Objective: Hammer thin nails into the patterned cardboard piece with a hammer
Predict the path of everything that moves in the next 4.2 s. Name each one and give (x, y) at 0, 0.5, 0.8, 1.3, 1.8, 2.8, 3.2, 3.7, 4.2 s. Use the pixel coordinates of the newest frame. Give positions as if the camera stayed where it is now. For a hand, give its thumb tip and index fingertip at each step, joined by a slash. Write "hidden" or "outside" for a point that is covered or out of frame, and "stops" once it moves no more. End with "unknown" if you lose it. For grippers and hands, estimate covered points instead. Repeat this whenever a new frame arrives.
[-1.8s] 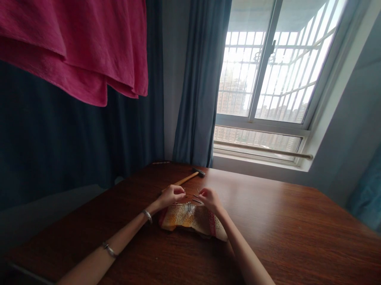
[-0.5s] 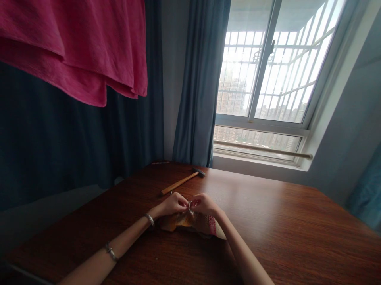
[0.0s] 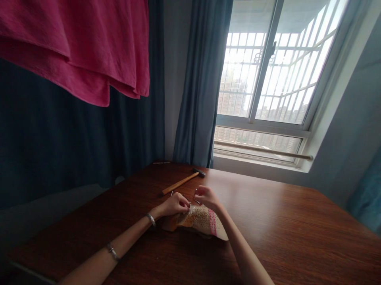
patterned cardboard piece: (195, 220) (194, 220) (194, 218) (194, 218) (194, 220) (195, 225) (211, 228) (239, 218) (236, 216)
small bunch of thin nails: (189, 207) (190, 203) (188, 200) stops
left hand: (187, 210)/(188, 212) (190, 207)/(189, 210) (186, 196)/(184, 199) (183, 196)/(184, 195) (184, 203)/(185, 202) (201, 210)/(195, 213) (216, 212)/(213, 216) (235, 223)/(234, 207) (231, 228)/(233, 207)
right hand: (195, 198)/(195, 198) (195, 200)/(194, 203) (199, 199)/(200, 198) (193, 197)/(193, 191) (198, 207)/(198, 199) (197, 232)/(200, 206) (219, 213)/(217, 212) (242, 206)/(239, 204) (240, 205)/(238, 205)

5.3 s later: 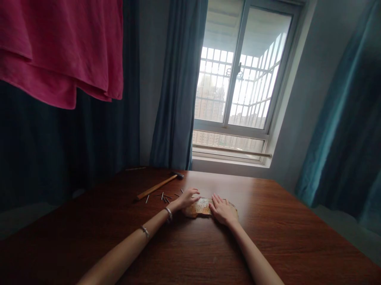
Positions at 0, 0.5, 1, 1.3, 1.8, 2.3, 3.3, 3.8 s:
thin metal nail: (147, 199) hidden hidden hidden (183, 193) (198, 199) (199, 200) hidden
right hand: (211, 204)/(212, 196) (212, 204)/(212, 197) (212, 205)/(213, 198) (212, 204)/(212, 197) (212, 204)/(212, 198) (212, 204)/(212, 198) (212, 205)/(212, 198) (181, 190)/(179, 185)

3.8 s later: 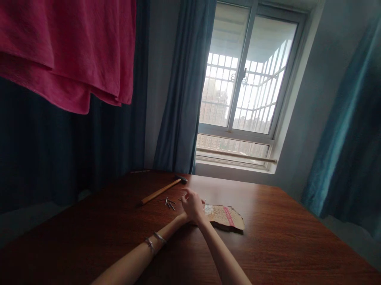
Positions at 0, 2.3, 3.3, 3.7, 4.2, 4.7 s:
wooden-handled hammer: (164, 189) (202, 193) (212, 225) (207, 223) (207, 220) (209, 220)
right hand: (186, 196)/(184, 190) (208, 212)/(204, 204) (212, 252)/(212, 238) (206, 251)/(205, 237) (207, 245)/(205, 233) (208, 242)/(205, 236)

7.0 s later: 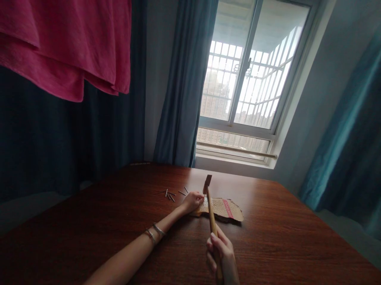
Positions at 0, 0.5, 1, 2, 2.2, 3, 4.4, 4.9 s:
wooden-handled hammer: (211, 211) (239, 213) (262, 227) (261, 226) (261, 226) (264, 231) stops
thin metal nail: (186, 189) (186, 189) (186, 189) (186, 189) (186, 189) hidden (192, 187) (213, 188)
left hand: (204, 199)/(205, 202) (204, 199)/(204, 203) (204, 199)/(204, 203) (204, 199)/(205, 200) (204, 199)/(205, 200) (197, 190)/(197, 191) (194, 184)/(192, 186) (212, 188)/(211, 190)
right hand: (212, 231)/(208, 229) (237, 231)/(239, 222) (264, 242)/(265, 234) (266, 243)/(268, 233) (266, 244)/(265, 235) (239, 210)/(237, 203) (221, 197)/(217, 195) (215, 192)/(212, 191)

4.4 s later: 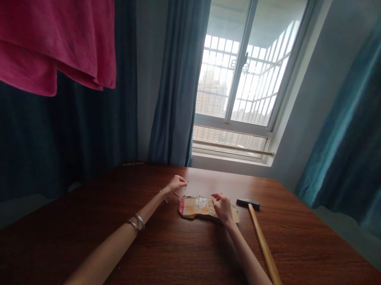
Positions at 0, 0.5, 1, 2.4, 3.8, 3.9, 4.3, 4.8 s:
wooden-handled hammer: (260, 234) (260, 234) (260, 234) (260, 234) (260, 234) (260, 234) (258, 230) (244, 214)
thin metal nail: (186, 188) (207, 189) (209, 192) (202, 199) stops
left hand: (188, 184)/(187, 186) (206, 189)/(206, 192) (203, 186)/(202, 186) (196, 210)/(200, 190) (203, 196)/(203, 197) stops
right hand: (215, 198)/(212, 196) (209, 194)/(206, 192) (209, 193)/(207, 191) (205, 197)/(202, 198) (230, 201)/(229, 197) (248, 215)/(248, 211) (265, 250)/(267, 251) (248, 238)/(248, 234)

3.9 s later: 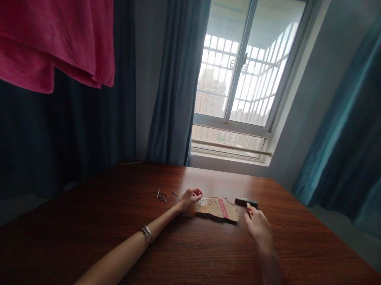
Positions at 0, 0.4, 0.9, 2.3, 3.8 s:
wooden-handled hammer: (250, 212) (257, 228) (244, 212) (216, 209) (212, 212)
right hand: (247, 214)/(246, 210) (263, 248)/(265, 249) (247, 236)/(246, 232) (224, 232)/(224, 222) (221, 233)/(221, 223)

